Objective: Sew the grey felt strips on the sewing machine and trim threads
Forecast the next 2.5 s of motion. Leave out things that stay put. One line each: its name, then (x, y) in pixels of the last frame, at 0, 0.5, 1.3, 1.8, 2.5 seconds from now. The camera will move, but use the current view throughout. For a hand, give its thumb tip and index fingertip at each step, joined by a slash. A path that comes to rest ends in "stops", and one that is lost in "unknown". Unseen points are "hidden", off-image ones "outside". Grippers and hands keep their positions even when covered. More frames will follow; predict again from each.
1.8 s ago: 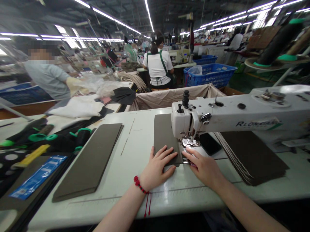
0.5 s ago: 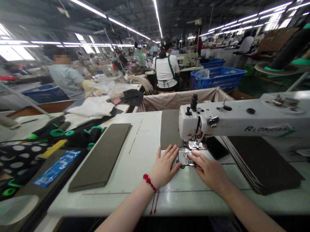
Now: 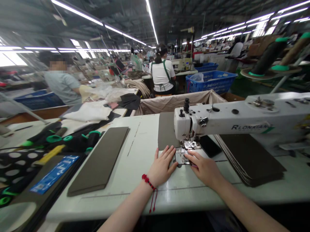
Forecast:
grey felt strip: (167, 131) (165, 152) (165, 193) stops
small metal thread snips: (188, 164) (189, 164) (212, 220) (218, 207) (240, 202)
left hand: (177, 163)/(178, 149) (166, 153)/(163, 146) (166, 192)/(173, 179) (172, 196)/(176, 180) (177, 217)/(176, 180)
right hand: (194, 164)/(185, 155) (195, 165)/(187, 154) (215, 226)/(212, 230) (218, 215)/(220, 221) (236, 209)/(234, 212)

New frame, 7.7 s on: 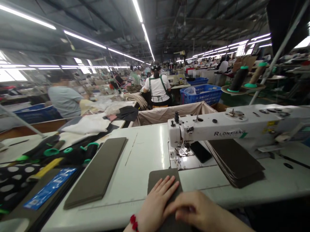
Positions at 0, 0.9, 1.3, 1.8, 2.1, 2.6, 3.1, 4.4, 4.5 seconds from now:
grey felt strip: (166, 208) (172, 190) (172, 190) (170, 188) (171, 183) (171, 175) (169, 166) (163, 145) (163, 143)
left hand: (176, 204)/(180, 182) (177, 176)/(180, 162) (177, 176)/(180, 161) (172, 173)/(177, 162) (172, 172)/(175, 162) (171, 171)/(175, 162) (170, 171)/(175, 161) (170, 168)/(173, 158) (170, 168)/(172, 157)
right hand: (182, 202)/(171, 197) (189, 171)/(179, 160) stops

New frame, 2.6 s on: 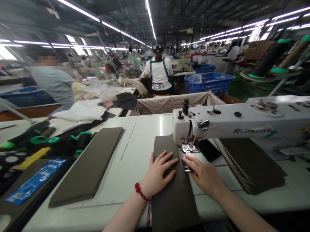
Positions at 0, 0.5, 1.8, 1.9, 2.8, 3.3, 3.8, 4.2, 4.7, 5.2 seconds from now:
grey felt strip: (173, 175) (171, 165) (165, 139) (165, 137) (164, 135) (164, 134) (161, 162) (147, 199) (165, 193) (164, 202)
small metal thread snips: (188, 169) (188, 169) (189, 170) (189, 171) (189, 171) (187, 170) (189, 171) (202, 190) (224, 222) (228, 219)
left hand: (174, 171)/(179, 160) (173, 170)/(178, 160) (172, 167)/(176, 156) (172, 167)/(175, 154) unknown
right hand: (194, 171)/(183, 159) (195, 171)/(183, 159) (195, 171)/(183, 159) (195, 171)/(183, 159) (195, 171)/(183, 160) (194, 171)/(184, 160) (194, 173)/(185, 161) (229, 212)/(220, 211) outside (227, 226)/(227, 228)

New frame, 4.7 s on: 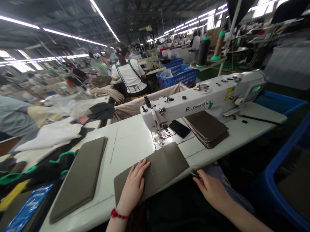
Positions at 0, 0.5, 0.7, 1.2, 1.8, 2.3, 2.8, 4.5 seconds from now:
grey felt strip: (152, 173) (150, 177) (150, 177) (150, 177) (152, 173) (153, 192) (158, 192) (80, 176)
small metal thread snips: (195, 174) (196, 170) (194, 172) (191, 171) (189, 170) (187, 155) (183, 154) hidden
left hand: (141, 177)/(150, 164) (184, 172)/(187, 171) (184, 171)/(185, 173) (184, 171)/(186, 173) (133, 203)/(142, 185) (98, 199)/(100, 193) (89, 193)/(99, 190) (178, 211)/(189, 205)
right hand: (196, 179)/(198, 180) (196, 174)/(197, 176) (196, 176)/(197, 178) (193, 173)/(193, 177) (189, 174)/(185, 166) (181, 160)/(182, 163) (178, 160)/(178, 163) (216, 143)/(208, 137)

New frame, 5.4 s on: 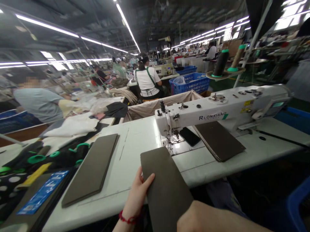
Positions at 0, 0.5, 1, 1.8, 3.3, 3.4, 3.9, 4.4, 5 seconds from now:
grey felt strip: (167, 190) (159, 188) (166, 178) (165, 176) hidden hidden (161, 155) (157, 144) (154, 135)
small metal thread snips: hidden (166, 153) (175, 155) stops
left hand: (154, 173)/(146, 160) (154, 177)/(158, 163) (164, 167)/(166, 153) (164, 167)/(166, 154) unknown
right hand: outside (171, 152)/(163, 144) (178, 154)/(171, 146) stops

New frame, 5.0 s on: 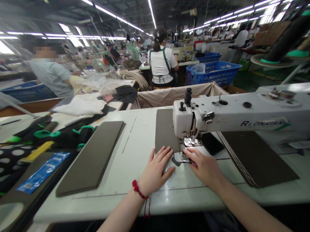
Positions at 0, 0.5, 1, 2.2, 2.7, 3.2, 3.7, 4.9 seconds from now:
grey felt strip: (166, 131) (165, 127) hidden (165, 126) (155, 180) (148, 194) (164, 194) (167, 188)
small metal thread snips: (187, 162) (188, 162) (188, 161) (187, 161) (188, 162) (232, 225) (235, 224) (216, 220)
right hand: (193, 162)/(184, 151) (192, 162)/(184, 151) (193, 162)/(184, 151) (193, 162)/(184, 152) (194, 163)/(185, 153) (237, 225)/(224, 198) outside/(232, 231) (219, 224)/(210, 199)

